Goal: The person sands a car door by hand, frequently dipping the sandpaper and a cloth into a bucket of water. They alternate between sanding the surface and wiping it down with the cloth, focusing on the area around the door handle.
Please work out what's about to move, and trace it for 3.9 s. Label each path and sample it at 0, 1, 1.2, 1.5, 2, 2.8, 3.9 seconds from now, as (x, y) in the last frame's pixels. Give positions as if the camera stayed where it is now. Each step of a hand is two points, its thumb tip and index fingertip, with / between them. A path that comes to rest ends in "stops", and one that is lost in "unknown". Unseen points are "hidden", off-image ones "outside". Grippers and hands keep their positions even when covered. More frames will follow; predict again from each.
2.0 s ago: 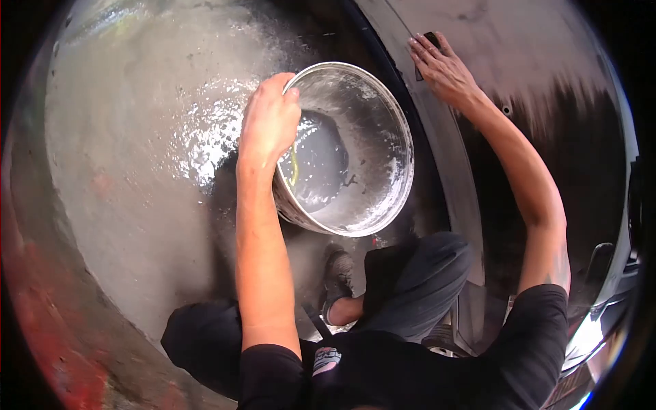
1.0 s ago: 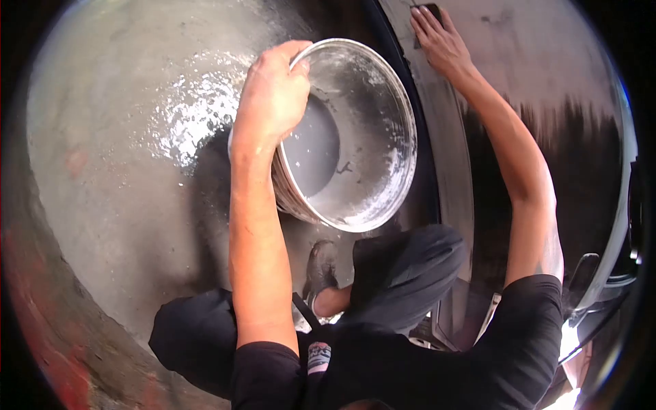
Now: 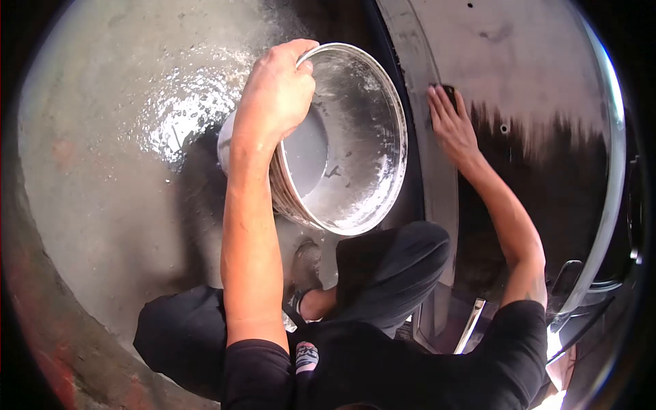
black sandpaper block: (444, 100) (414, 29) (423, 66) (404, 20) (416, 42) (419, 33) (450, 199)
right hand: (439, 106)/(430, 81) (416, 57)/(404, 35) (424, 80)/(414, 57) (408, 48)/(397, 25) (418, 70)/(407, 46) (420, 57)/(410, 36) (451, 214)/(443, 188)

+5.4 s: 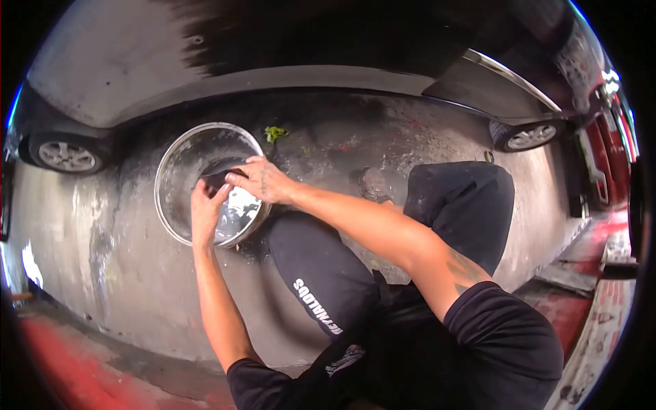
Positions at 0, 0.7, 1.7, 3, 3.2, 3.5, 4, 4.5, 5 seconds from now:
black sandpaper block: (218, 181) (219, 198) (229, 129) (390, 90) (420, 94) (430, 96) (430, 97) (399, 90) (413, 93)
black partly sanded car door: (241, 26) (241, 26) (276, 29) (330, 32) (331, 26) (337, 27) (338, 24) (336, 31) (339, 37)
left hand: (229, 186)/(220, 173) (215, 204)/(210, 187) (238, 126)/(222, 120) (401, 80)/(375, 82) (422, 84)/(398, 82) (435, 87)/(410, 89) (437, 89)/(412, 85) (411, 81)/(383, 81) (424, 79)/(394, 81)
right hand: (228, 182)/(229, 175) (469, 57)/(467, 50) (502, 9)/(501, 28) (506, 22)/(494, 27) (501, 22)/(491, 29) (506, 25)/(496, 35) (505, 23)/(498, 35) (495, 20)/(486, 29) (509, 24)/(493, 25)

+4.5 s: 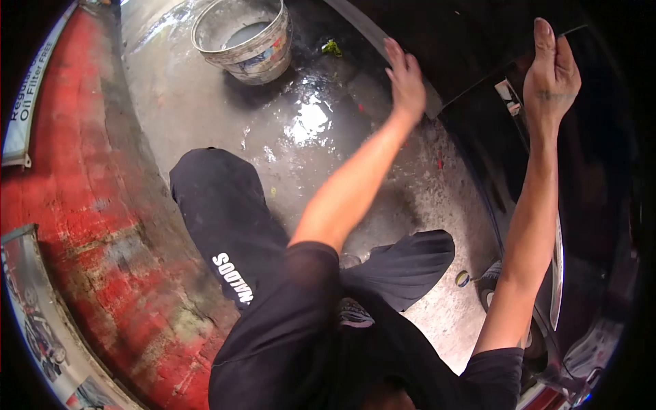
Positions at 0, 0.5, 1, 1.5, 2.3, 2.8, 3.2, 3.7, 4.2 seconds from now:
black sandpaper block: (398, 59) (406, 70) (446, 119) (391, 53) (423, 84) (423, 104) (411, 95) (316, 157) (332, 114)
black partly sanded car door: (446, 20) (446, 27) (444, 33) (450, 25) (452, 14) (444, 29) (447, 27) outside outside
left hand: (415, 60)/(392, 42) (425, 63)/(404, 50) (449, 109)/(431, 93) (402, 50)/(391, 46) (425, 71)/(414, 61) (432, 98)/(416, 85) (420, 93)/(416, 89) (320, 148)/(319, 139) (332, 109)/(337, 96)
right hand: (539, 27)/(532, 49) (548, 26)/(533, 31) (555, 26)/(547, 53) (544, 24)/(534, 41) (548, 29)/(540, 53) (554, 27)/(550, 56) (559, 29)/(555, 63) (550, 25)/(551, 57) (556, 33)/(553, 55)

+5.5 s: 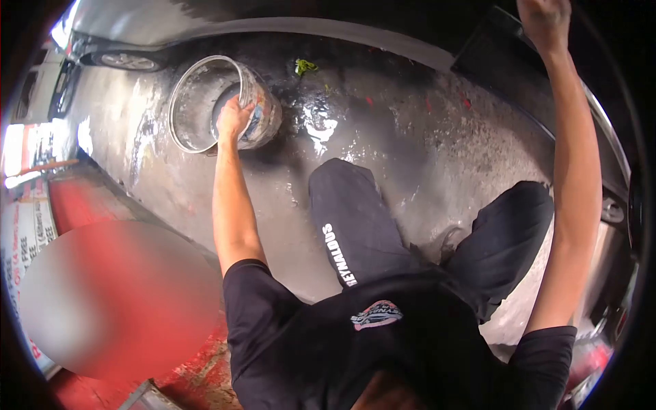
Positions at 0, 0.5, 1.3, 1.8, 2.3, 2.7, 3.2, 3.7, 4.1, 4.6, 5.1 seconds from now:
white plastic bucket: (223, 106) (272, 120) (382, 164) (374, 167) stops
black sandpaper block: (238, 106) (295, 132) (410, 199) (391, 187) (385, 185) (393, 178) (397, 177) (376, 174) (376, 174) (384, 186) (379, 180)
black partly sanded car door: (297, 8) outside hidden hidden hidden hidden hidden hidden outside outside hidden

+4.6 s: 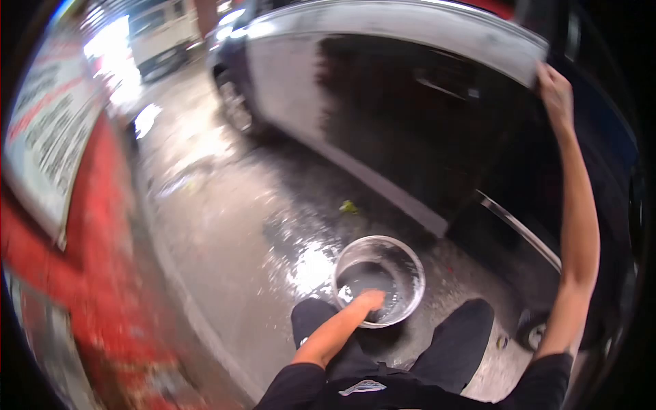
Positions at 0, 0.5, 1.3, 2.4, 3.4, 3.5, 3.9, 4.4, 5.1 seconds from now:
black sandpaper block: (376, 302) (373, 299) (398, 221) (451, 97) (423, 90) (440, 96) (442, 95) (459, 87) (467, 99)
black partly sanded car door: (390, 108) (401, 109) (420, 110) (422, 115) (426, 121) (422, 121) (419, 120) stops
left hand: (377, 303)/(380, 302) (375, 299)/(376, 297) (403, 228)/(399, 214) (466, 103)/(458, 88) (435, 95)/(433, 79) (454, 101)/(449, 87) (456, 99)/(449, 83) (470, 93)/(461, 73) (479, 111)/(470, 87)
right hand: (538, 62)/(538, 77) (534, 38)/(524, 39) (522, 35)/(519, 33) (532, 43)/(524, 40) (536, 42)/(529, 46) (532, 42)/(527, 49) (529, 43)/(524, 45) stops

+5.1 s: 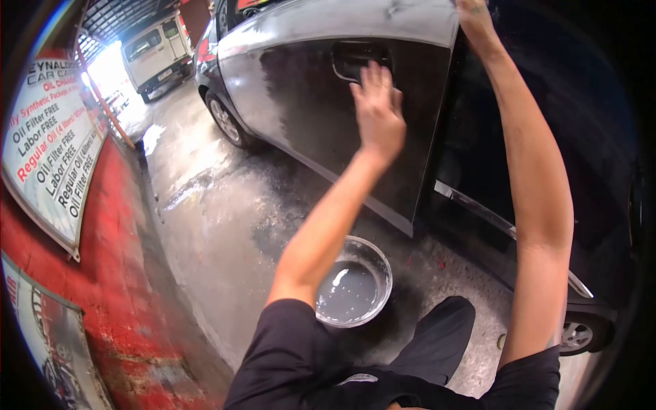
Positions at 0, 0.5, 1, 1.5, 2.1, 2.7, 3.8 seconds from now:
black sandpaper block: (380, 82) (429, 86) (342, 83) (348, 84) (351, 69) (358, 62) (402, 46)
left hand: (397, 91)/(383, 67) (444, 100)/(434, 62) (356, 84)/(348, 65) (364, 84)/(354, 70) (367, 76)/(359, 55) (371, 58)/(357, 45) (422, 58)/(405, 31)

